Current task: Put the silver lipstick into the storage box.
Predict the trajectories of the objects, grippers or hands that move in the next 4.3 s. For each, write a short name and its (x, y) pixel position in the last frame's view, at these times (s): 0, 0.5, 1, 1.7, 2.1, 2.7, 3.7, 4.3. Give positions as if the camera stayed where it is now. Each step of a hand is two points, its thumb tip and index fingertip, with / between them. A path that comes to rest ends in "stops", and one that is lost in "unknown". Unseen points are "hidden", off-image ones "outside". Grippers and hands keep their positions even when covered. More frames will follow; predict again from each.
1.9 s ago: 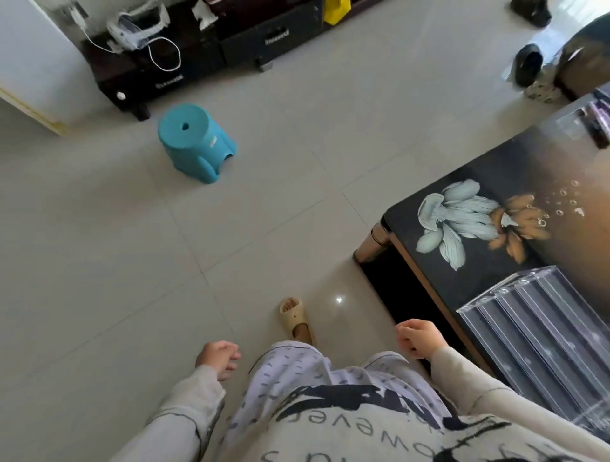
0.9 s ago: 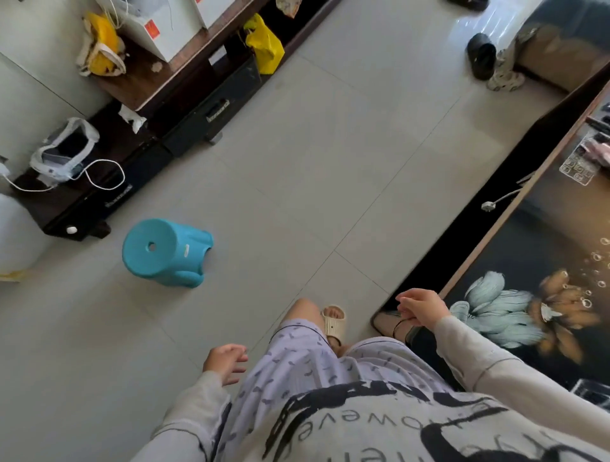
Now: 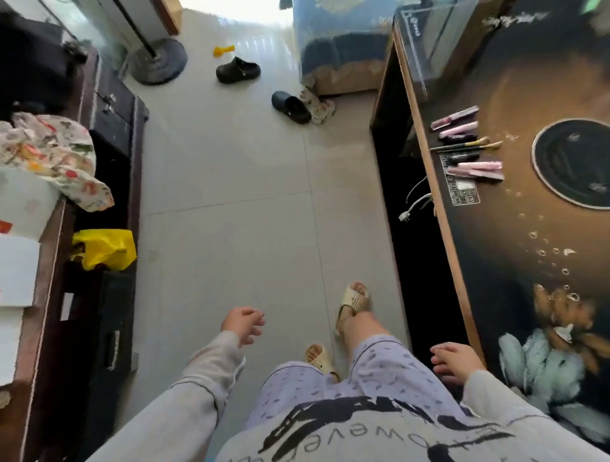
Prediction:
silver-capped lipstick tube: (455, 117) (455, 117) (455, 117) (455, 117) (458, 116) (437, 116) (416, 147) (411, 256)
silver-capped lipstick tube: (475, 174) (475, 174) (475, 174) (475, 174) (475, 174) (466, 192) (309, 238) (275, 340)
left hand: (259, 316)/(264, 316) (280, 249)/(283, 250) (337, 140)/(341, 136) (420, 105)/(414, 114) (462, 112)/(452, 109) (445, 111)/(440, 114) (420, 144)/(418, 147) (412, 258)/(413, 259)
right hand: (435, 353)/(427, 355) (430, 221)/(423, 222) (442, 219)/(438, 210) (440, 195)/(440, 184) (488, 165)/(477, 174) (476, 178)/(474, 184) (320, 233)/(320, 236) (286, 342)/(287, 344)

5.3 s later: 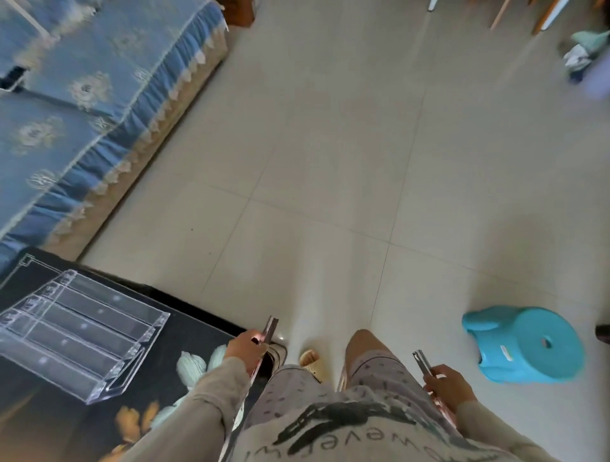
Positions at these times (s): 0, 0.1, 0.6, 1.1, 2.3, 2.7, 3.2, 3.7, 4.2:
silver-capped lipstick tube: (264, 343) (260, 335) (268, 336) (246, 313) (158, 289) (53, 353) (6, 385) (14, 383) (24, 379)
silver-capped lipstick tube: (432, 381) (421, 349) (347, 207) (271, 189) (60, 226) outside outside outside outside
left hand: (264, 343)/(261, 338) (260, 334)/(256, 330) (264, 332)/(268, 336) (247, 314)/(248, 319) (158, 287)/(157, 294) (49, 349)/(54, 358) (21, 374)/(2, 381) (27, 370)/(11, 382) (30, 365)/(23, 378)
right hand: (425, 378)/(425, 375) (415, 347)/(415, 345) (344, 210)/(341, 210) (273, 191)/(271, 194) (66, 223)/(64, 225) outside outside outside outside

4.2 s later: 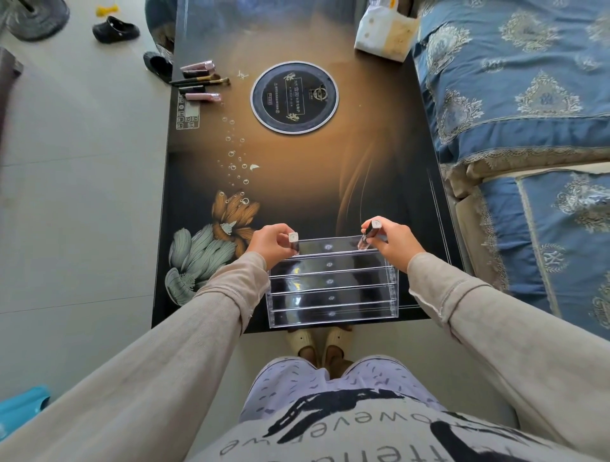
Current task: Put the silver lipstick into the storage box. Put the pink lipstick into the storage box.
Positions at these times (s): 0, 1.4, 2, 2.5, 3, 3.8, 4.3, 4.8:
left hand: (294, 254)/(294, 244) (284, 267)/(283, 244) (243, 418)/(246, 417) outside outside outside outside outside
right hand: (369, 240)/(364, 232) (370, 252)/(366, 231) (401, 348)/(396, 349) (312, 340)/(309, 343) (228, 374)/(227, 376) (103, 330)/(106, 331) (82, 272)/(76, 274) (92, 234)/(78, 232)

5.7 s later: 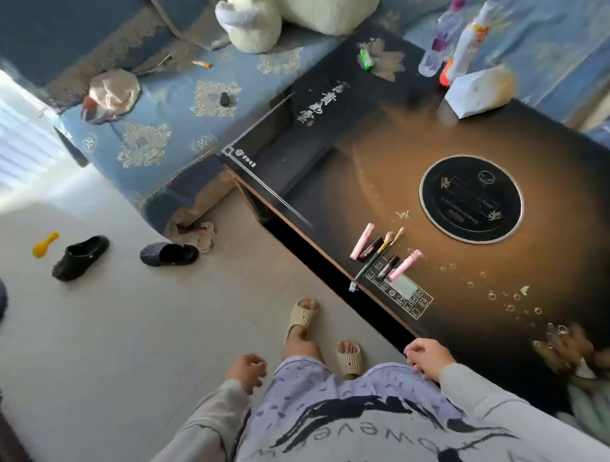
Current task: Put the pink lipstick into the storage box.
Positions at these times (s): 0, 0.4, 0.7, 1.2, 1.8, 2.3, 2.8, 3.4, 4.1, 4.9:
pink lipstick tube: (362, 241) (362, 241) (362, 241) (364, 237) (317, 258) (283, 262) (318, 287) (395, 380) outside outside
pink lipstick tube: (405, 265) (405, 265) (405, 265) (404, 266) (414, 343) (393, 393) outside outside outside outside
left hand: (259, 368)/(264, 370) (281, 262)/(285, 265) (322, 244)/(322, 252) (368, 231)/(356, 233) (330, 251)/(324, 254) (296, 260)/(292, 262) (332, 293)/(329, 292) (402, 389)/(397, 386) outside outside
right hand: (412, 354)/(407, 358) (382, 364)/(376, 365) (399, 327)/(394, 322) (411, 254)/(415, 262) (417, 328)/(416, 335) (395, 376)/(393, 386) (319, 461)/outside outside outside outside

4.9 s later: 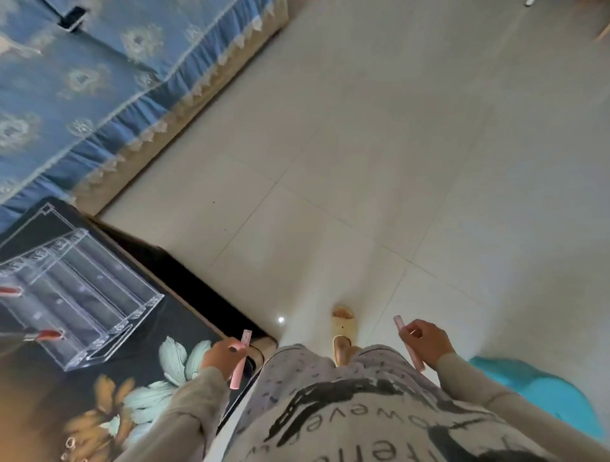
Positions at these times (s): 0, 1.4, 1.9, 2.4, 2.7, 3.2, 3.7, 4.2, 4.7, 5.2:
pink lipstick tube: (240, 359) (196, 246) (220, 232) (157, 281) (79, 308) (51, 323) (58, 324) (64, 324) (68, 323) (68, 322)
pink lipstick tube: (408, 343) (219, 118) (154, 130) (91, 175) (11, 225) outside outside outside stops
left hand: (242, 348)/(242, 349) (178, 229)/(187, 233) (214, 224)/(211, 215) (138, 275)/(140, 273) (57, 302)/(53, 301) (29, 311)/(25, 312) (34, 314)/(34, 316) (40, 316)/(46, 318) (43, 316)/(49, 319) (46, 314)/(47, 320)
right hand: (400, 331)/(402, 337) (211, 119)/(220, 121) (147, 134)/(154, 135) (84, 180)/(86, 178) (2, 223)/(7, 223) outside outside outside outside outside

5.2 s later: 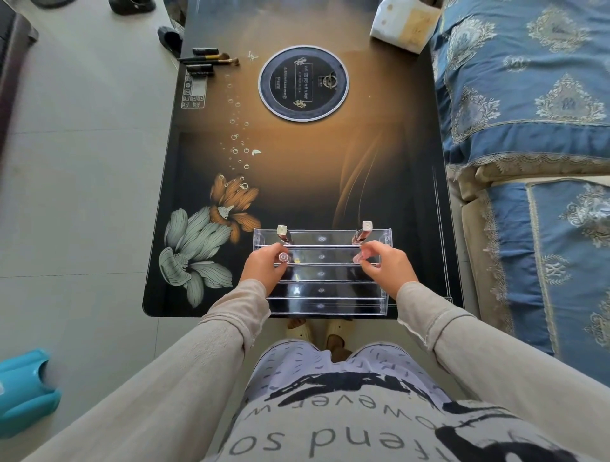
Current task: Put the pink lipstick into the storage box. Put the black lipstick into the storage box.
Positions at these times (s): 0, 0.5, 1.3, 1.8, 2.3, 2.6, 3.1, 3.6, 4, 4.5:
left hand: (285, 260)/(285, 255) (281, 266)/(282, 252) (228, 373)/(234, 369) outside outside outside outside outside outside outside
right hand: (359, 261)/(358, 252) (360, 265)/(359, 256) (394, 360)/(393, 359) (316, 345)/(314, 354) (247, 359)/(251, 360) (205, 370)/(209, 373) (109, 332)/(111, 336) (99, 281)/(93, 284) (85, 271)/(85, 274) (119, 192)/(103, 187)

